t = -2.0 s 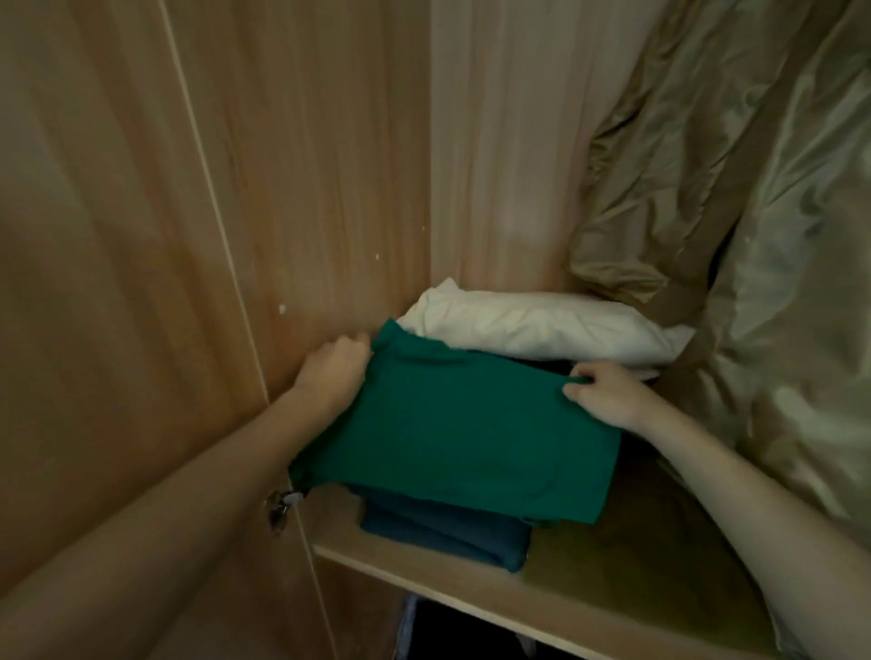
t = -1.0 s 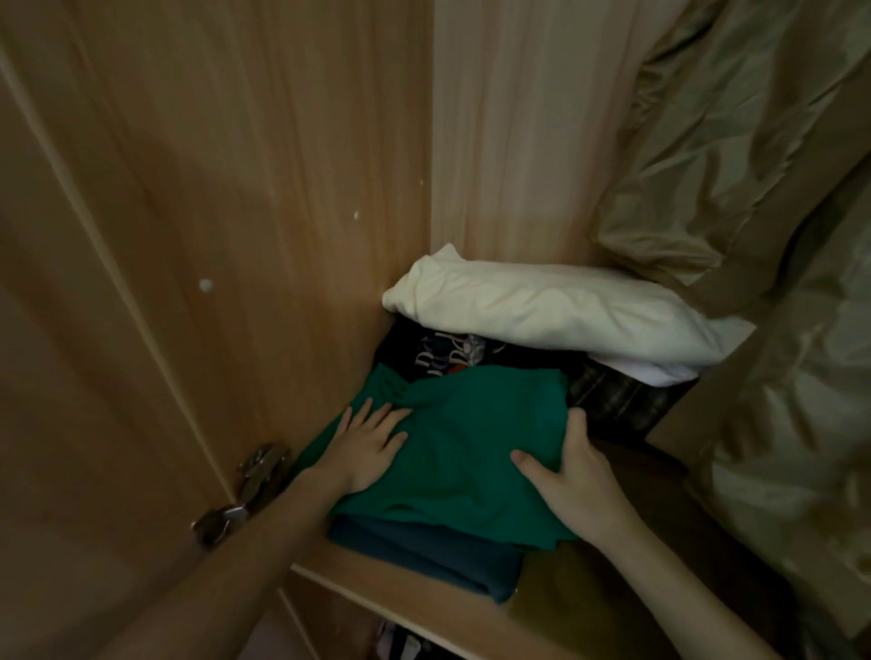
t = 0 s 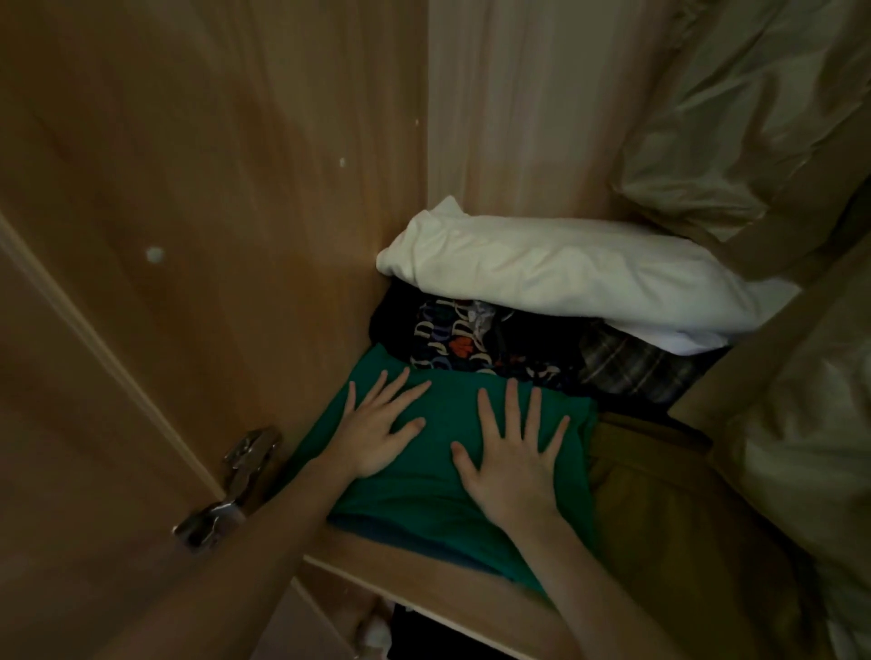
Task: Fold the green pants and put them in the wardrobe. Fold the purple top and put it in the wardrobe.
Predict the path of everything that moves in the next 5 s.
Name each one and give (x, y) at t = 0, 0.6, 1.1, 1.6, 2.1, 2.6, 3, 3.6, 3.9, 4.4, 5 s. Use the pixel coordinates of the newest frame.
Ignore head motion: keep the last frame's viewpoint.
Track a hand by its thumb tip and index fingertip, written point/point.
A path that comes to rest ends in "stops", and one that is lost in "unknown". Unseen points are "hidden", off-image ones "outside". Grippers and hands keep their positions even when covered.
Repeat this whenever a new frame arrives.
left hand: (423, 419)/(429, 381) (435, 430)/(430, 382) (431, 430)/(425, 380) (457, 427)/(446, 380) unknown
right hand: (453, 439)/(485, 388) (461, 484)/(491, 428) (455, 484)/(488, 431) (529, 470)/(564, 394) unknown

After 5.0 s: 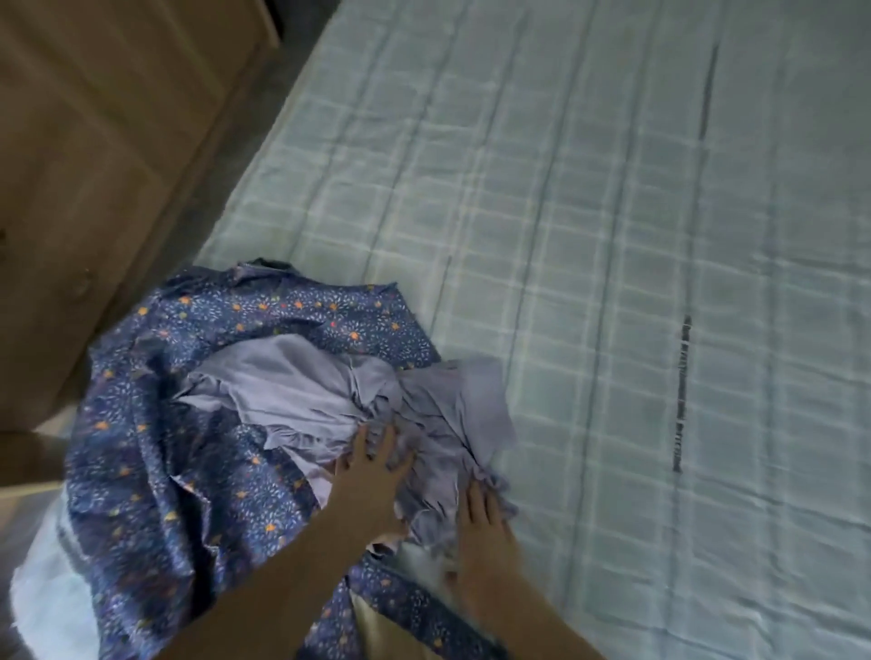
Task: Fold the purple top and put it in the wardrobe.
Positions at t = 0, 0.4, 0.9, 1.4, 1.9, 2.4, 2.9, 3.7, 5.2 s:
purple short-sleeved top: (374, 415) (375, 418) (403, 557) outside outside outside outside outside outside
left hand: (412, 520)/(416, 439) (385, 495)/(402, 461) (258, 529)/(292, 498) (367, 631)/(406, 526) unknown
right hand: (431, 596)/(475, 473) (482, 522)/(479, 483) outside outside unknown

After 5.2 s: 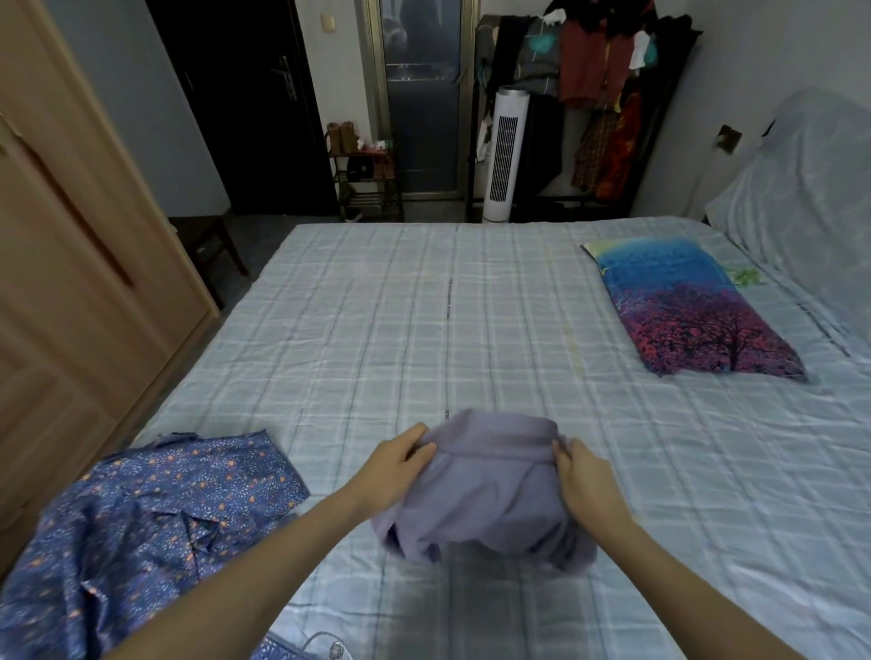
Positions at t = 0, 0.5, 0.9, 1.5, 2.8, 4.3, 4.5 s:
purple short-sleeved top: (487, 490) (444, 499) (451, 298) (430, 304) (426, 525) (429, 525) (433, 520)
left hand: (434, 446)/(418, 460) (364, 440)/(377, 442) (398, 218)/(407, 223) (348, 310)/(364, 306) outside (460, 557)/(456, 526) (467, 560)/(456, 523)
right hand: (556, 446)/(560, 466) (518, 449)/(511, 452) (535, 213)/(528, 212) (508, 301)/(502, 292) outside (573, 540)/(576, 542) (604, 572)/(608, 569)

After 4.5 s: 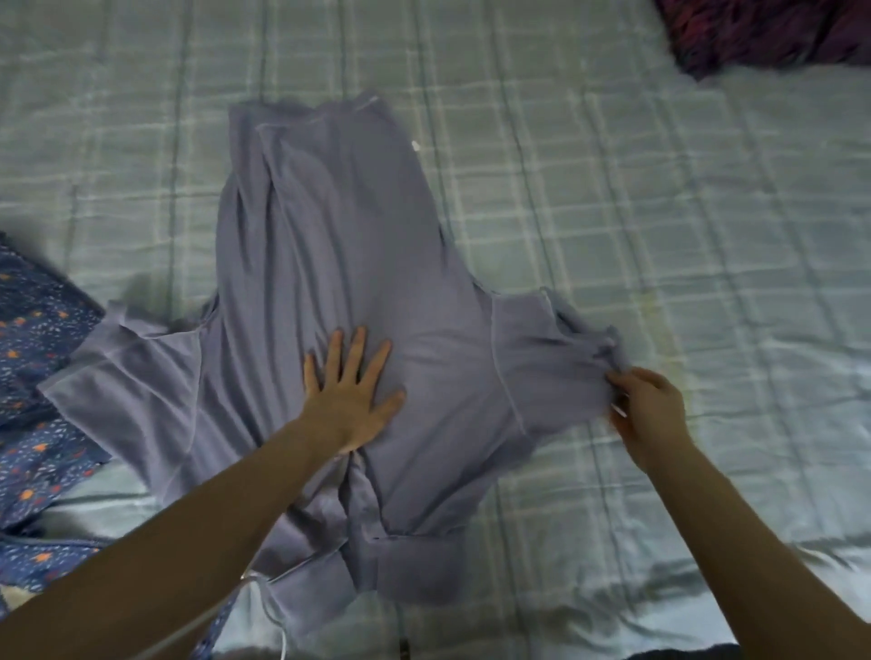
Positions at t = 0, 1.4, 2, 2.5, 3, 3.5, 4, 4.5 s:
purple short-sleeved top: (347, 340) (365, 322) (348, 267) (350, 262) (364, 260) (361, 241) (348, 221) (372, 277)
left hand: (404, 389)/(384, 340) (243, 235)/(241, 240) (200, 134)/(196, 141) (183, 101)/(204, 153) (163, 104)/(162, 70) (174, 66)/(156, 44) (228, 99)/(220, 72) (230, 116)/(230, 104)
right hand: (607, 377)/(613, 373) (507, 256)/(526, 256) (460, 92)/(465, 113) (438, 68)/(466, 109) (494, 101)/(500, 81) (427, 58)/(424, 55) (436, 79)/(442, 54) (425, 116)/(460, 86)

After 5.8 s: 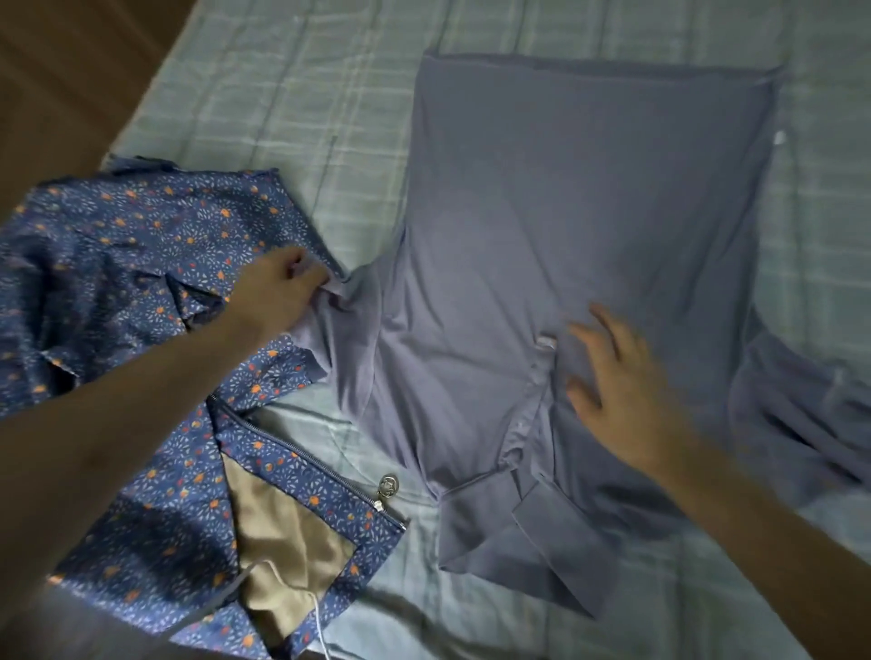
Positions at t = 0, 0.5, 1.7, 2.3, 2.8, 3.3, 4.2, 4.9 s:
purple short-sleeved top: (565, 306) (577, 316) (568, 314) (567, 307) (574, 263) (574, 255) (575, 276) (587, 313)
left hand: (325, 265)/(313, 279) (464, 327)/(484, 329) (417, 500)/(475, 469) (466, 501)/(454, 494) (486, 311)/(481, 295) (462, 420)/(491, 347) (401, 414)/(460, 390) (417, 364)/(417, 378)
right hand: (571, 381)/(576, 331) (677, 490)/(673, 449) (634, 482)/(630, 428) (609, 562)/(591, 536) (659, 348)/(669, 334) (597, 428)/(608, 350) (725, 519)/(654, 460) (750, 403)/(725, 415)

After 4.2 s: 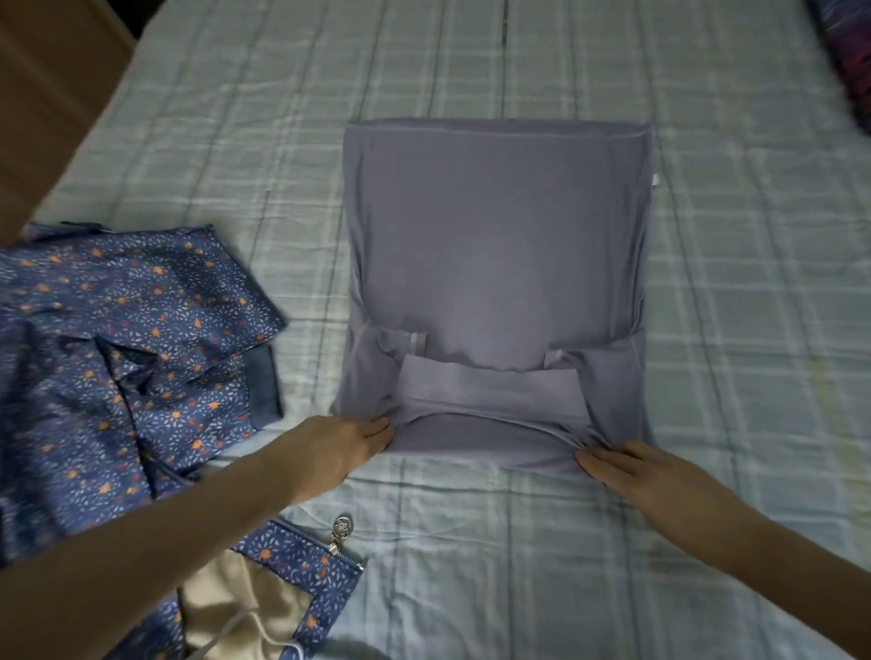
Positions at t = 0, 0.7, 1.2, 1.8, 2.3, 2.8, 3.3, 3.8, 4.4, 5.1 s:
purple short-sleeved top: (497, 302) (505, 335) (492, 314) (490, 307) (494, 303) (491, 340) (495, 385) (485, 353) (487, 354) (476, 350)
left hand: (349, 452)/(405, 420) (355, 400)/(358, 413) (371, 289)/(376, 302) (400, 342)/(405, 309) (380, 425)/(381, 377) (352, 432)/(353, 437) (324, 371)/(343, 380) (381, 346)/(376, 314) (383, 349)/(375, 313) (485, 390)/(484, 351)
right hand: (654, 510)/(587, 464) (649, 399)/(631, 412) (594, 286)/(588, 298) (580, 332)/(590, 295) (593, 415)/(578, 369) (610, 437)/(593, 431) (610, 351)/(587, 343) (572, 325)/(583, 294) (582, 322)/(593, 286) (619, 318)/(629, 334)

